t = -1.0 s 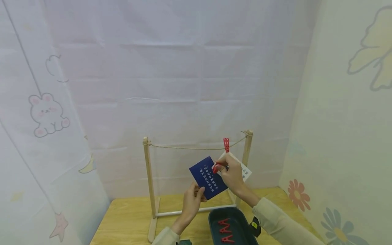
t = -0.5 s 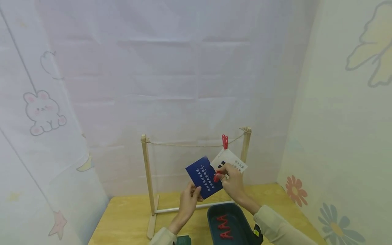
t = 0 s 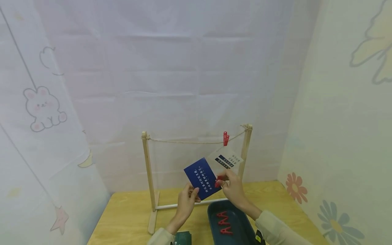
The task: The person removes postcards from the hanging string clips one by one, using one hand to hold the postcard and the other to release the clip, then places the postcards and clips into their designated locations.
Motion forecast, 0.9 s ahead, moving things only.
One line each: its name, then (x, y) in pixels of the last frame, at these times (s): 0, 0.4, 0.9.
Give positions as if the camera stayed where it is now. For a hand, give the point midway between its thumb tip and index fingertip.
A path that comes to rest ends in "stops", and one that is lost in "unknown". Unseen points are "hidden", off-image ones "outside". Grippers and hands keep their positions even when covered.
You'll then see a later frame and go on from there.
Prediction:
blue postcard with white text: (202, 179) (200, 184) (192, 196)
red clothespin: (219, 183) (221, 187) (222, 199)
left hand: (202, 190) (199, 195) (192, 206)
right hand: (222, 180) (224, 187) (225, 201)

